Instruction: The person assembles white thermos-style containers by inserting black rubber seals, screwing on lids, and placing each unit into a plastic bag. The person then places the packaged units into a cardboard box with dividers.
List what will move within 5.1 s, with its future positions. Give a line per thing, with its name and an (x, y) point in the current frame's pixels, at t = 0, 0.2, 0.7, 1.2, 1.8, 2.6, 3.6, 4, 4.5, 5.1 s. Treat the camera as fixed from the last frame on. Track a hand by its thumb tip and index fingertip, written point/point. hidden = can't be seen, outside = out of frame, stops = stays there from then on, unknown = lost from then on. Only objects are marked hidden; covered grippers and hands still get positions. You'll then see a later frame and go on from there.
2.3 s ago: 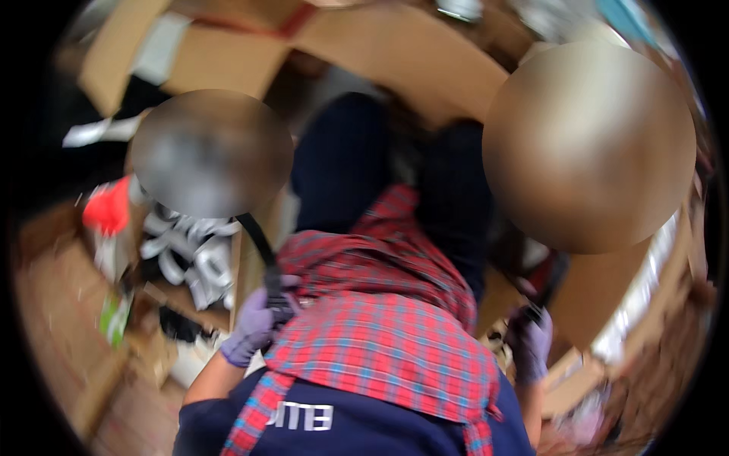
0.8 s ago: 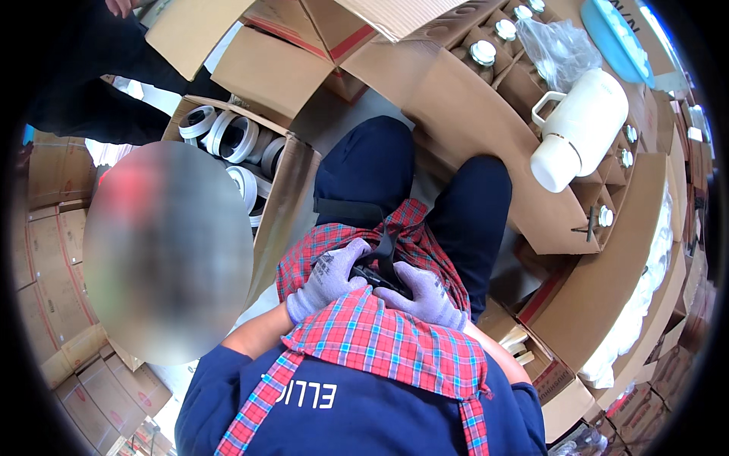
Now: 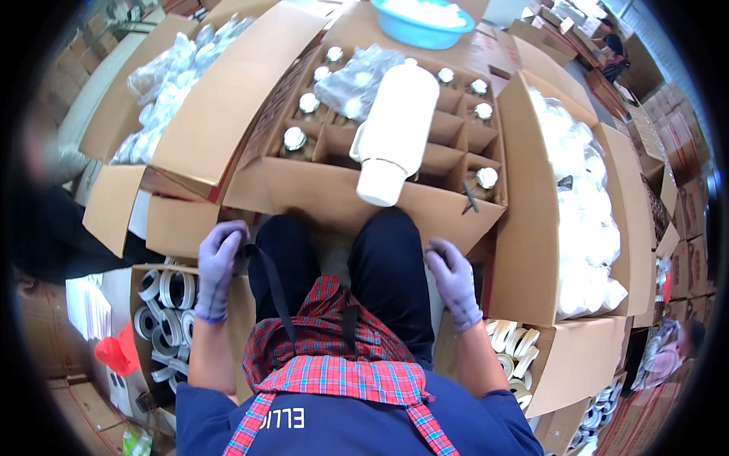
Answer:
white thermos jug with handle: (399, 120) (399, 120) (380, 244) (371, 309) (354, 261) (333, 239) (344, 253) (339, 250) (332, 233) (340, 251)
round white base cap with black center: hidden hidden (393, 209) (399, 263) (410, 198) (339, 135) (347, 173) (343, 194) (358, 192) (350, 196)
white cup-shaped thermos lid: (380, 184) (380, 184) hidden hidden hidden (329, 310) (333, 318) hidden hidden hidden
left hand: (238, 234)/(244, 231) (343, 145)/(328, 131) (341, 239)/(330, 191) (360, 326)/(375, 281) (325, 213)/(335, 192) (337, 179)/(309, 135) (317, 197)/(334, 155) (318, 212)/(336, 188) (322, 183)/(336, 170) (326, 185)/(338, 179)
right hand: (428, 256)/(431, 243) (428, 172)/(431, 163) (408, 263)/(406, 229) (402, 316)/(399, 265) (441, 213)/(437, 188) (351, 167)/(349, 126) (397, 170)/(395, 147) (373, 210)/(358, 190) (377, 202)/(372, 162) (365, 206)/(362, 176)

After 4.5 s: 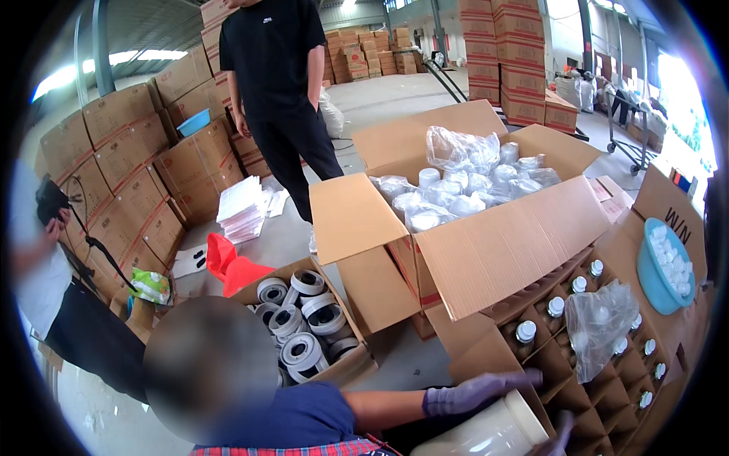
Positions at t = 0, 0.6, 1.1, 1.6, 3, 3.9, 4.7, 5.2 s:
white thermos jug with handle: (484, 433) (471, 446) outside outside outside outside outside outside
round white base cap with black center: (527, 420) (518, 415) outside outside outside outside outside outside
left hand: (510, 384)/(526, 380) (509, 385)/(519, 385) outside/(472, 446) outside/(476, 455) outside outside/(465, 454) (410, 452)/(458, 440) (414, 455)/(459, 450)
right hand: (537, 451)/(562, 415) (526, 442)/(544, 416) outside outside outside outside (582, 454)/(601, 450) outside

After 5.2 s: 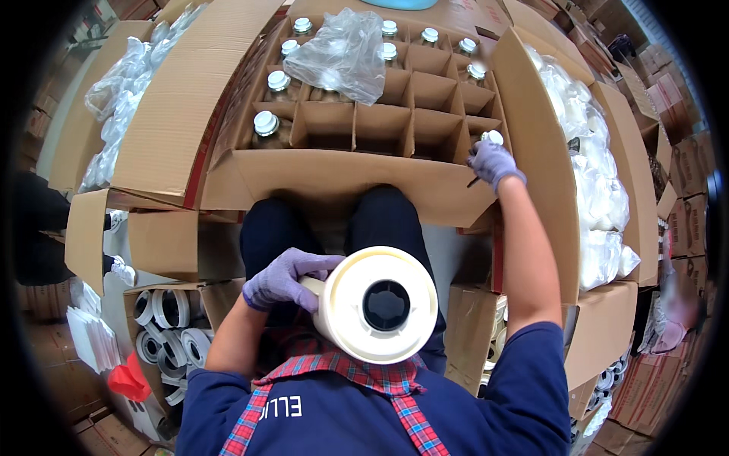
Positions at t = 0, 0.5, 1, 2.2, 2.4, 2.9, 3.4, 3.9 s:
white thermos jug with handle: (364, 310) (356, 318) (357, 325) (355, 326) (359, 330) (362, 317) (369, 281) (333, 245)
round white base cap with black center: (383, 304) (381, 321) (395, 326) (391, 330) (399, 336) (411, 320) (408, 274) (323, 180)
dark metal T-shaped wrench: (474, 177) (388, 322) (393, 330) (401, 340) (405, 332) (405, 308) (415, 267) hidden
left hand: (315, 313)/(343, 262) (312, 315)/(351, 273) (326, 331)/(356, 281) (323, 321)/(361, 279) (329, 321)/(369, 281) (341, 349)/(344, 290) (343, 317)/(331, 261) (298, 296)/(315, 283)
right hand: (465, 164)/(474, 160) (421, 352)/(411, 346) (416, 360)/(395, 353) (429, 374)/(414, 370) (425, 369)/(410, 370) (419, 323)/(406, 299) (432, 341)/(395, 327) (462, 145)/(471, 143)

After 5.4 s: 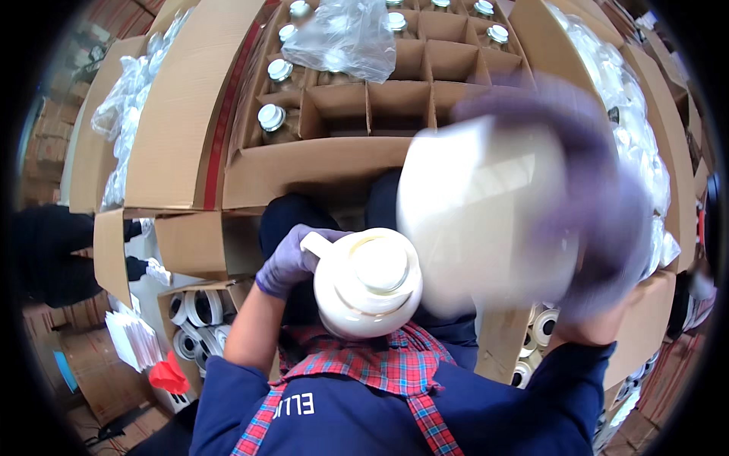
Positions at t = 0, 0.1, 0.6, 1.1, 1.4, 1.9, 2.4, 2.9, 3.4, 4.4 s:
white thermos jug with handle: (366, 287) (367, 291) (362, 312) (375, 292) (374, 288) (366, 282) (358, 275) (349, 267) (349, 267) (345, 290)
white cup-shaped thermos lid: (484, 217) (507, 107) (405, 312) (423, 255) (419, 243) (355, 190) (336, 193) (336, 186) (336, 186) (304, 217)
clear plastic bag: (342, 40) (342, 40) (342, 40) (342, 40) (342, 40) (342, 40) (342, 40) (342, 40) (301, 32) (324, 235)
left hand: (336, 278)/(351, 241) (332, 287)/(349, 249) (326, 306)/(333, 287) (366, 304)/(355, 284) (365, 297)/(354, 278) (345, 302)/(349, 272) (346, 307)/(348, 272) (296, 243)/(294, 210) (285, 120)/(281, 97) (314, 314)/(297, 290)
right hand: (504, 266)/(473, 146) (524, 183)/(511, 50) (428, 345)/(388, 275) (426, 267)/(423, 198) (422, 248)/(412, 180) (336, 192)/(353, 164) (336, 186)/(332, 170) (352, 144)/(361, 115) (316, 81)/(325, 71) (404, 328)/(408, 307)

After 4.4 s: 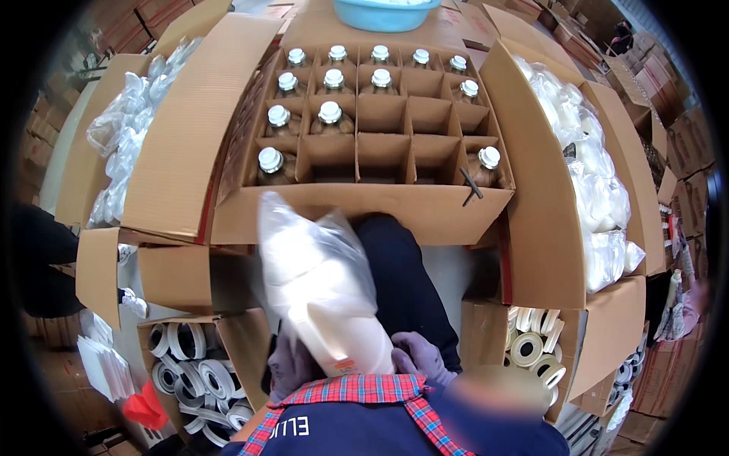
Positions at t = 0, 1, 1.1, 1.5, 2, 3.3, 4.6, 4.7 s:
white thermos jug with handle: (336, 319) (360, 310) (364, 311) (368, 307) (351, 311) (658, 193) (556, 159) (556, 159)
white cup-shaped thermos lid: (298, 251) (352, 236) (352, 234) (362, 231) (338, 235) hidden hidden hidden
clear plastic bag: (317, 268) (359, 269) (359, 257) (365, 225) (347, 291) (658, 190) (556, 158) (556, 158)
left hand: (306, 342)/(290, 319) (355, 329)/(348, 303) (352, 320)/(350, 300) (340, 282)/(345, 272) (329, 386)/(338, 380) (405, 231)/(406, 228) (400, 243)/(400, 236) (396, 245)/(396, 237)
right hand: (391, 353)/(394, 332) (407, 311)/(399, 293) (411, 286)/(408, 253) (383, 293)/(390, 262) (411, 383)/(400, 373) (678, 215)/(682, 183) (557, 159)/(562, 159) (553, 160)/(556, 159)

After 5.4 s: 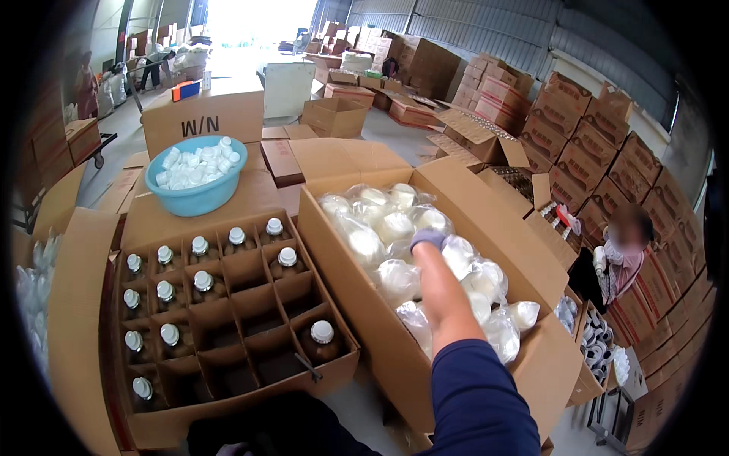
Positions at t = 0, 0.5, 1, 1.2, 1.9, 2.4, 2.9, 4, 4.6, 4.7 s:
white thermos jug with handle: hidden (359, 284) outside outside outside outside outside outside outside outside
clear plastic bag: hidden (386, 284) outside outside (265, 382) (272, 270) stops
white cup-shaped thermos lid: hidden hidden outside outside (237, 449) (210, 448) (234, 331) (240, 333) stops
silver glass flask liner with white stopper: (173, 340) (173, 340) (173, 340) (173, 340) (173, 340) (173, 340) (173, 340) (205, 452) outside outside
left hand: (248, 453)/(245, 445) outside/(200, 430) outside/(214, 455) outside outside outside outside outside/(184, 451) outside outside
right hand: (417, 241)/(420, 236) (451, 269)/(450, 243) outside/(268, 425) outside (322, 340)/(314, 321) (230, 450)/(203, 410) (231, 338)/(224, 294) outside/(191, 434) outside/(384, 450) outside/(376, 444)

